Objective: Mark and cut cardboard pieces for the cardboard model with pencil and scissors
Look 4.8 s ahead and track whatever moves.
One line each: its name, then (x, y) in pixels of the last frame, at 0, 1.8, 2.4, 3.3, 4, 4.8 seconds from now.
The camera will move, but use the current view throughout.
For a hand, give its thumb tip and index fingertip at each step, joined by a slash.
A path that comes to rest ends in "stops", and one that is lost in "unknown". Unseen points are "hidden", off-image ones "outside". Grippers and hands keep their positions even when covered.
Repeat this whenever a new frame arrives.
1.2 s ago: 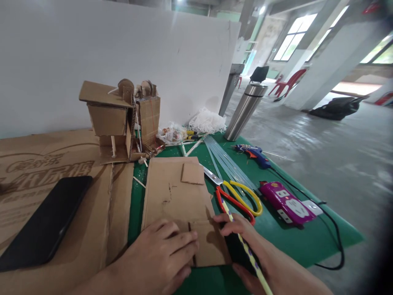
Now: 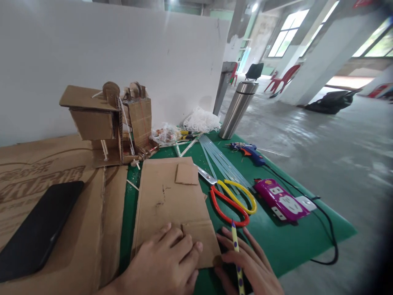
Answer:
yellow patterned pencil: (238, 258) (248, 262) (221, 260) (233, 244) (212, 235) (207, 231)
small rectangular cardboard piece: (203, 242) (203, 242) (195, 254) (182, 262) stops
left hand: (199, 264)/(202, 248) (199, 270)/(203, 247) (194, 245)/(195, 246) (193, 232)/(196, 231) (191, 232)/(196, 229) (193, 231)/(195, 228)
right hand: (225, 263)/(221, 263) (233, 264)/(229, 266) (214, 253)/(204, 260) (179, 231)/(182, 262) (174, 228)/(180, 254) (170, 226)/(180, 255)

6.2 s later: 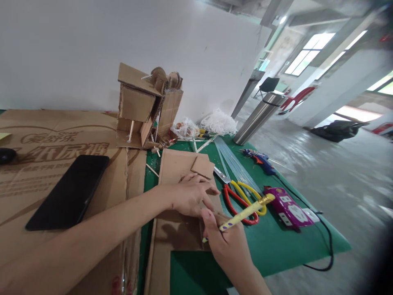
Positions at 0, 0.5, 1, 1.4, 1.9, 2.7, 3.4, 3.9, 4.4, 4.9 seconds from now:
yellow patterned pencil: (239, 218) (240, 219) (242, 220) (265, 225) (252, 223) (244, 218) (244, 219) (248, 222) stops
left hand: (210, 219)/(211, 217) (209, 219)/(211, 218) (211, 220)/(212, 219) (213, 223)/(213, 221) (206, 216)/(210, 217) (201, 215)/(215, 207) (203, 216)/(215, 208) (202, 213)/(215, 210) (204, 214)/(209, 216) (205, 215)/(209, 217)
right hand: (204, 208)/(206, 239) (203, 211)/(206, 242) (206, 210)/(208, 244) (223, 213)/(221, 252) (204, 205)/(207, 232) (200, 203)/(205, 229) (203, 202)/(208, 228) (202, 202)/(208, 230) (203, 205)/(208, 232) (204, 208)/(210, 235)

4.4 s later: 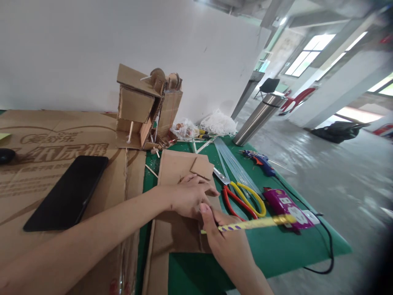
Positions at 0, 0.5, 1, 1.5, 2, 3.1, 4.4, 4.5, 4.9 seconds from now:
yellow patterned pencil: (247, 225) (246, 225) (246, 226) (242, 225) (245, 225) (283, 259) (223, 196) stops
left hand: (203, 216)/(208, 217) (204, 216)/(208, 218) (204, 217)/(210, 219) (204, 220)/(210, 219) (204, 217)/(210, 218) (211, 223)/(213, 223) (232, 271)/(216, 245) (229, 267)/(217, 247) (212, 253)/(209, 247)
right hand: (202, 206)/(207, 234) (203, 209)/(208, 237) (202, 212)/(207, 237) (199, 215)/(213, 245) (202, 212)/(213, 242) (248, 218)/(230, 229) (188, 201)/(210, 216) (189, 200)/(210, 216) (190, 199)/(211, 218)

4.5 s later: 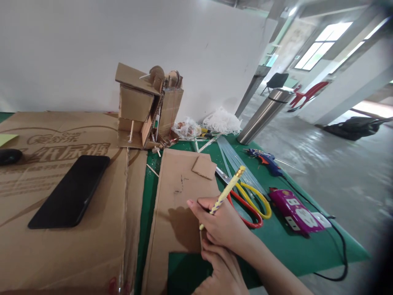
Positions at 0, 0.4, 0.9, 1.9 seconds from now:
yellow patterned pencil: (223, 197) (226, 197) (227, 200) (235, 198)
left hand: (231, 270)/(219, 249) (214, 255)/(211, 248) (215, 255)/(212, 247) (217, 256)/(209, 246)
right hand: (189, 200)/(210, 217) (190, 199)/(211, 219) (190, 199)/(211, 218) (196, 194)/(212, 214)

